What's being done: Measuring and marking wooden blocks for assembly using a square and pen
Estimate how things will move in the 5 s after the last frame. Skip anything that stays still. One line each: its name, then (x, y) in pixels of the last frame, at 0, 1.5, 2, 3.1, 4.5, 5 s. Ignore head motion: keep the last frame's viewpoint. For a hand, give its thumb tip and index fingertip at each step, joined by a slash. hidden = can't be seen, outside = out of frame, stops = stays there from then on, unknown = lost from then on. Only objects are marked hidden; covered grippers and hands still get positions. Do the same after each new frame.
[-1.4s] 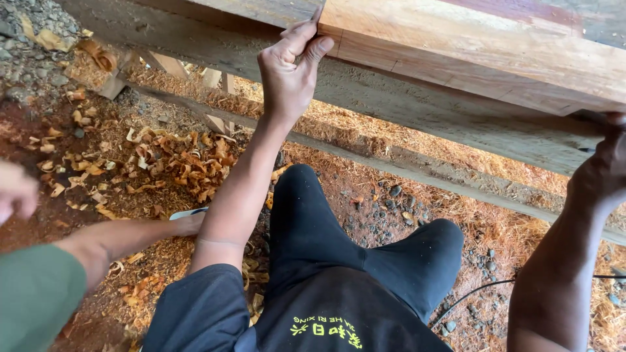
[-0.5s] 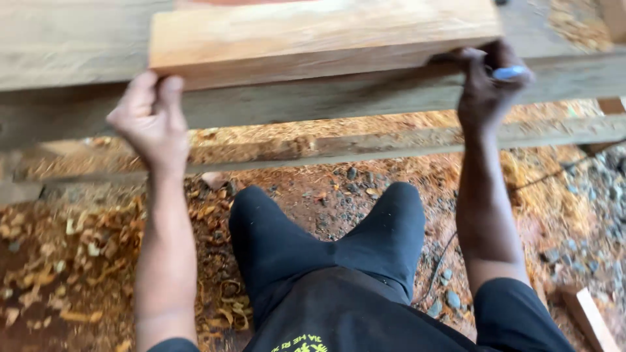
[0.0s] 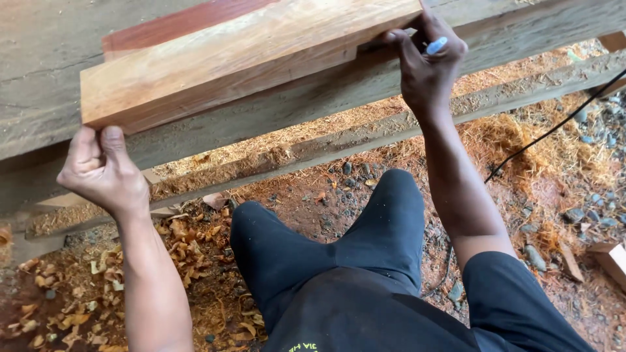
long pale wooden block: (252, 57) (262, 50) (261, 41) (254, 43) (242, 36) (277, 7)
blue and white pen: (435, 46) (443, 44) (457, 37) (421, 60) (478, 6) outside
left hand: (112, 120)/(118, 128) (124, 124)/(127, 126) (112, 126)/(111, 110) (122, 124)/(102, 113) (89, 89)/(65, 66) (41, 60)/(75, 79)
right hand: (388, 30)/outside (395, 28)/(401, 30) (420, 12)/(433, 19) (419, 7)/(419, 26) outside outside

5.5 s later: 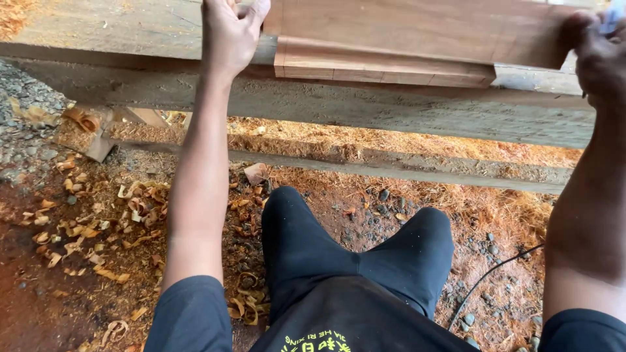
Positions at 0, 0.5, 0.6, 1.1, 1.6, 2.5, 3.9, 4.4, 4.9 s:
long pale wooden block: (421, 27) (407, 39) (405, 41) (405, 43) (417, 44) (411, 42) (411, 42) (408, 47) (414, 44)
blue and white pen: (608, 23) (595, 52) (586, 71) (565, 83) (571, 92) (538, 118) (540, 118) (577, 87) (567, 85)
left hand: outside (262, 13)/(269, 6) (260, 32)/(261, 12) (269, 59)/(265, 35) (274, 62)/(269, 39) (274, 62)/(265, 38) (273, 64)/(266, 38) (287, 62)/(267, 35) (283, 57)/(271, 33)
right hand: (588, 14)/(569, 31) (560, 27)/(562, 60) (550, 63)/(570, 23) (537, 68)/(552, 36) (556, 68)/(543, 88) (563, 72)/(545, 84) (561, 69)/(545, 89) (544, 84)/(565, 47) (522, 76)/(561, 39)

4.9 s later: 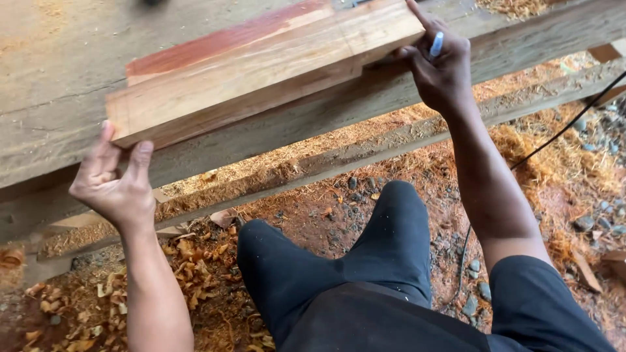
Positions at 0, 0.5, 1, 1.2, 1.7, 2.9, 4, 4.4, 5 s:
long pale wooden block: (266, 70) (273, 69) (273, 72) (271, 73) (273, 70) (280, 59) (272, 62) stops
blue and white pen: (436, 45) (437, 44) (433, 43) (433, 45) (434, 44) (444, 74) (441, 75) stops
right hand: (393, 52)/(408, 4) (395, 49)/(409, 6) (403, 45)/(407, 46) (394, 46)/(408, 53) (400, 45)/(406, 55) (440, 43)/(429, 39) (439, 29)/(431, 45) (444, 30)/(438, 45) (435, 27)/(425, 45)

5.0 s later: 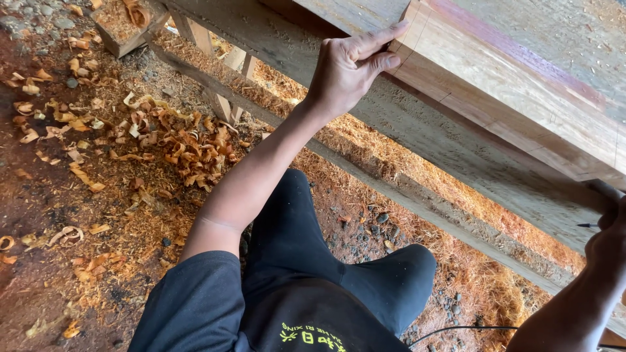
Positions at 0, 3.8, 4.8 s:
long pale wooden block: (523, 100) (553, 119) (599, 139)
blue and white pen: (588, 225) hidden outside
left hand: (400, 58)/(404, 28) (518, 161)/(592, 121) (585, 206)/outside

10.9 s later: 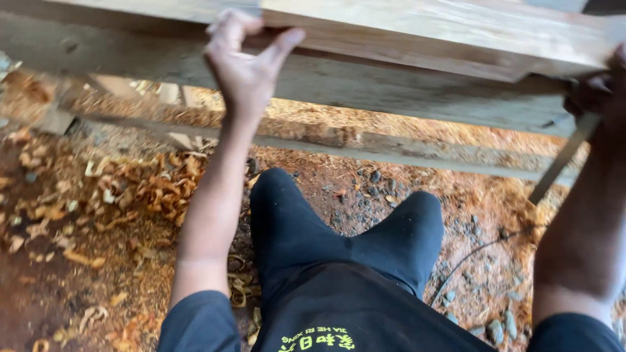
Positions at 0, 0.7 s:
blue and white pen: (554, 122) (608, 88)
right hand: outside/(625, 100) (616, 44)/(611, 74)

